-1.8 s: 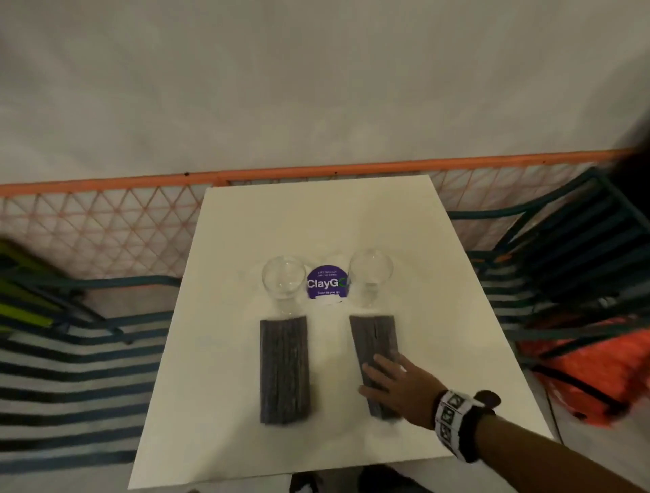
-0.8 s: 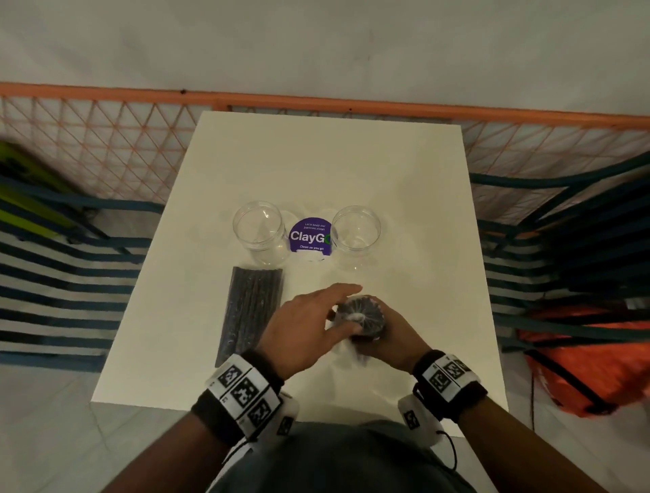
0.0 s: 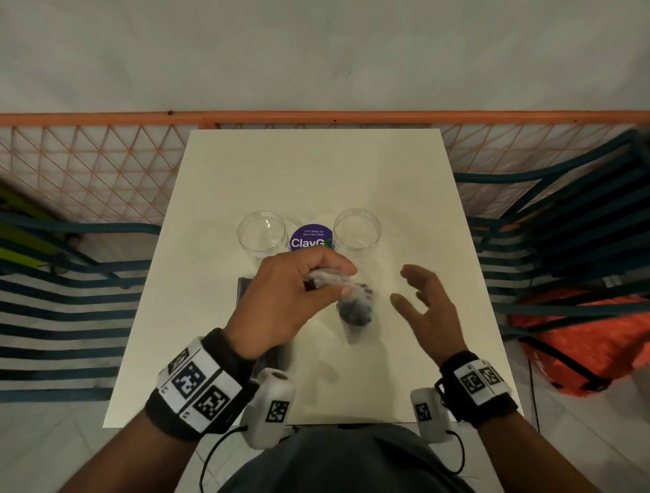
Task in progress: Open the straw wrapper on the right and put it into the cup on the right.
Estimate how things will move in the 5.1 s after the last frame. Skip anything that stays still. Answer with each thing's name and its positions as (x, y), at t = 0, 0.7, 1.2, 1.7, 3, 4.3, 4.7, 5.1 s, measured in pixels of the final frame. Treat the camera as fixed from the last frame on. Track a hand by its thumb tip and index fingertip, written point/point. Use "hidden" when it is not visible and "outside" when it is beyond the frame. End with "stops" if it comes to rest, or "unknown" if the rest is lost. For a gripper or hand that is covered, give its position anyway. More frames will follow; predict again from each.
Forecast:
bundle of thin black straws: (355, 309) (368, 303) (360, 307) (357, 310) (356, 303) (362, 301) (361, 311) (379, 294)
clear plastic straw wrapper: (351, 300) (366, 294) (367, 288) (355, 294) (359, 289) (363, 317) (356, 325) (373, 307)
left hand: (348, 288)/(355, 273) (362, 261)/(375, 256) (365, 260)/(397, 241) (363, 326)/(351, 274) (366, 315)/(352, 289) (358, 330)/(354, 308) (354, 335)/(348, 311) (385, 354)/(363, 294)
right hand: (391, 300)/(403, 272) (366, 318)/(378, 272) (349, 316)/(363, 282) (351, 313)/(355, 281) (352, 319)/(357, 293) (341, 331)/(360, 280) (341, 329)/(353, 295) (359, 304)/(364, 291)

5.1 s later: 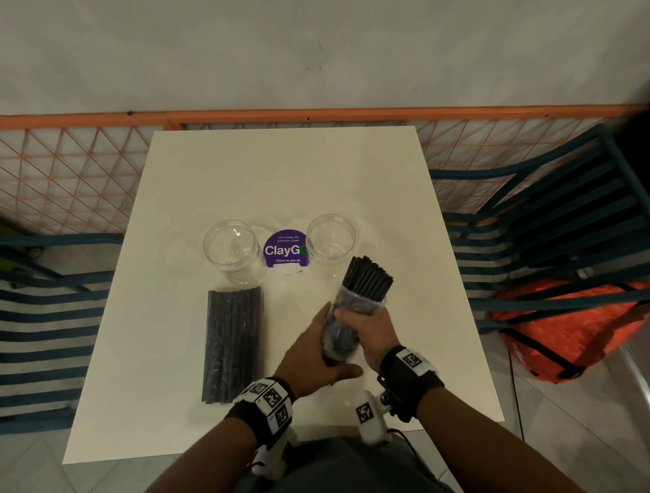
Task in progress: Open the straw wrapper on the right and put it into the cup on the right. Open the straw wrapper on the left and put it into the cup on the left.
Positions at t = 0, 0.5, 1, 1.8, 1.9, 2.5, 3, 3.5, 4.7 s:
bundle of thin black straws: (355, 303) (324, 295) (321, 304) (330, 199) (329, 202) (331, 233) stops
bundle of thick black straws: (233, 344) (233, 344) (233, 344) (233, 344) (233, 344) (233, 344) (233, 344) (233, 344) (164, 379)
clear plastic straw wrapper: (349, 318) (320, 305) (297, 327) (332, 166) (332, 171) (451, 125) (376, 324) stops
clear plastic straw wrapper: (233, 344) (233, 344) (233, 344) (233, 344) (233, 344) (233, 344) (233, 344) (233, 344) (163, 382)
left hand: (362, 368)/(339, 304) (326, 349)/(318, 322) (330, 337)/(328, 317) (251, 328)/(252, 329) (249, 345)/(247, 344) (261, 377)/(254, 369) (247, 371)/(244, 364) (236, 360)/(227, 356) (233, 374)/(222, 358)
right hand: (334, 316)/(339, 302) (314, 301)/(322, 283) (305, 315)/(276, 282) (310, 210)/(327, 193) (307, 215)/(329, 192) (399, 138)/(433, 110) (382, 320)/(408, 314) (364, 330)/(408, 307) (239, 354)/(253, 310)

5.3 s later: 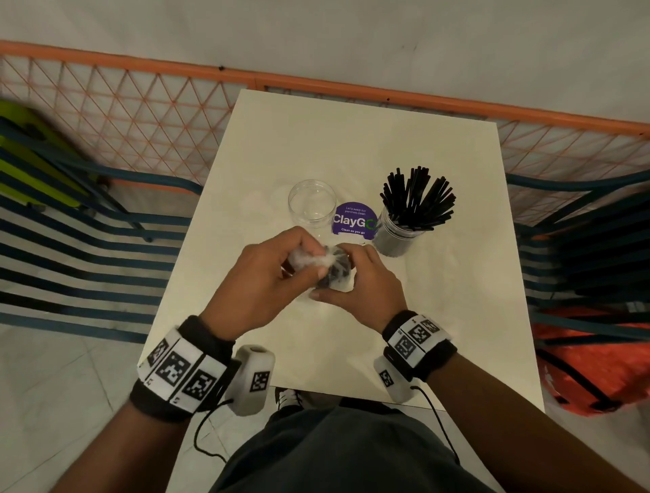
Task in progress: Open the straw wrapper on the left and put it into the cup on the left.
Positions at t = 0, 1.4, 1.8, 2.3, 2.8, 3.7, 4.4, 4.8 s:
bundle of thick black straws: (331, 269) (308, 272) (309, 270) (314, 277) (316, 277) (311, 278) (323, 265) (299, 272)
clear plastic straw wrapper: (323, 264) (312, 251) (308, 253) (319, 274) (313, 285) (310, 291) (319, 275) (298, 268)
left hand: (324, 267)/(320, 261) (307, 227)/(319, 207) (302, 245)/(274, 185) (312, 296)/(301, 272) (317, 297)/(306, 269) (316, 301)/(305, 279) (331, 315)/(311, 279) (313, 296)/(311, 284)
right hand: (313, 292)/(335, 249) (298, 284)/(320, 246) (295, 286)/(312, 255) (298, 303)/(311, 273) (306, 310)/(320, 263) (317, 304)/(317, 276) (295, 291)/(312, 278) (293, 280)/(303, 267)

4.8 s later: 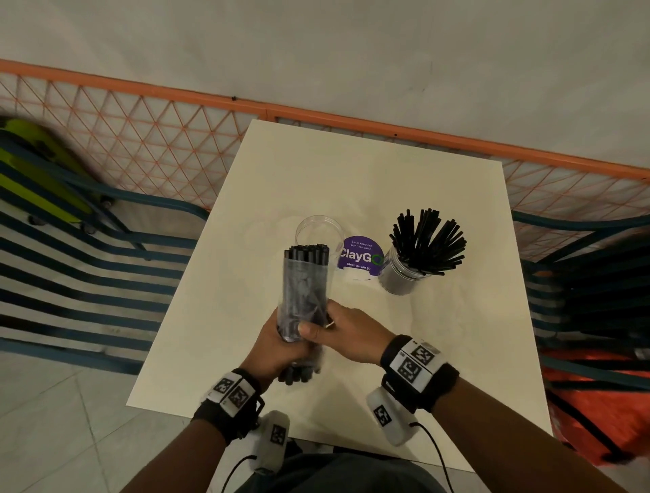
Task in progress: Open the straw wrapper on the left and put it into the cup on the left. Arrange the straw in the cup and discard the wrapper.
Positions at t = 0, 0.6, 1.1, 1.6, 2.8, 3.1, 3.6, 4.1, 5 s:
bundle of thick black straws: (303, 311) (306, 303) (290, 212) (323, 192) (320, 233) (320, 233) (320, 233) (320, 233) (327, 227)
clear plastic straw wrapper: (303, 308) (297, 327) (286, 217) (324, 162) (536, 221) (470, 332) (475, 328) stops
left hand: (318, 341)/(316, 327) (306, 340)/(320, 310) (243, 165)/(294, 187) (303, 176)/(309, 174) (212, 208)/(221, 210) (264, 350)/(260, 342) (286, 353)/(285, 349) (325, 317)/(318, 311) (336, 249)/(332, 209)
right hand: (298, 326)/(309, 308) (297, 304)/(254, 293) (285, 244)/(298, 196) (299, 201)/(327, 176) (522, 223)/(496, 238) (457, 336)/(478, 333) (445, 356)/(460, 362) (495, 348)/(504, 359) (307, 248)/(340, 216)

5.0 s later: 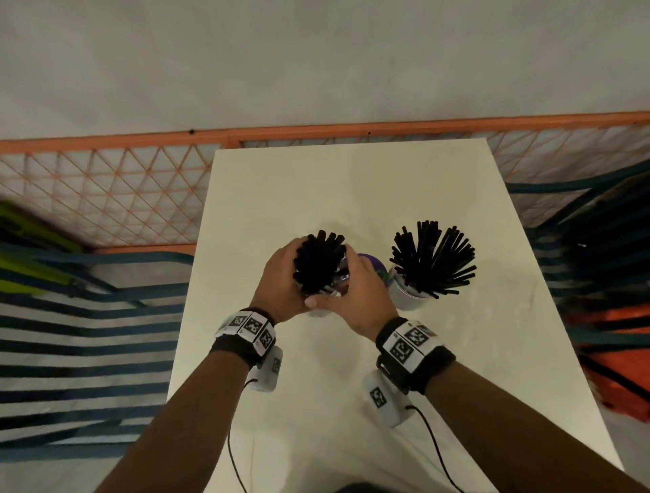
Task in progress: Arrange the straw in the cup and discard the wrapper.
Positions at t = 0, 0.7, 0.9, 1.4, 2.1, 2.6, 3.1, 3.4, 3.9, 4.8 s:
bundle of thin black straws: (429, 263) (429, 263) (429, 263) (429, 263) (429, 263) (429, 263) (441, 253) (447, 256) (443, 256) (432, 262)
left hand: (335, 290)/(320, 244) (343, 291)/(325, 243) (337, 290)/(316, 243) (328, 282)/(313, 251) (342, 303)/(291, 227) (433, 339)/(376, 272) (459, 292)/(429, 231) (459, 263)/(448, 239) (448, 278)/(442, 243) (440, 287)/(430, 247)
right hand: (303, 300)/(331, 250) (311, 279)/(327, 264) (300, 285)/(336, 240) (293, 270)/(311, 237) (348, 258)/(357, 234) (472, 267)/(486, 237) (442, 259)/(465, 226) (430, 270)/(462, 223) (440, 251)/(454, 236) (431, 256)/(440, 229)

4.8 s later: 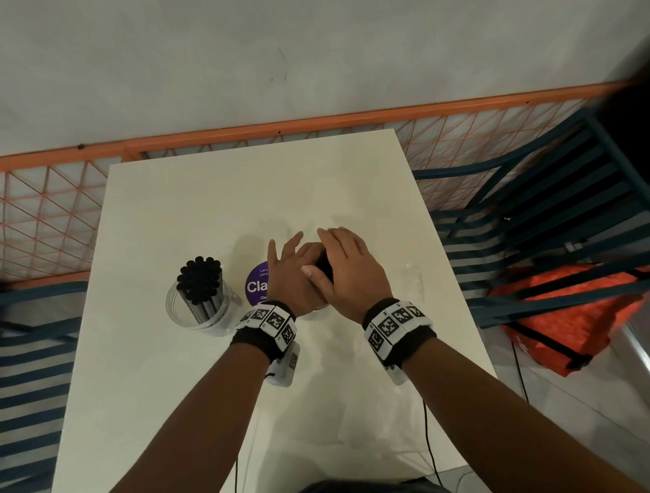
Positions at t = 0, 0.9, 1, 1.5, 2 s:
clear plastic straw wrapper: (371, 386) (371, 386) (371, 386) (361, 370) (380, 393)
clear plastic straw wrapper: (396, 351) (396, 351) (396, 351) (376, 363) (408, 422)
left hand: (335, 289)/(325, 249) (363, 300)/(331, 233) (362, 297)/(327, 227) (346, 439)/(333, 377) (400, 374)/(400, 374)
right hand: (307, 263)/(322, 232) (405, 253)/(413, 236) (411, 263)/(429, 247) (377, 371)/(369, 337) (368, 421)/(388, 351)

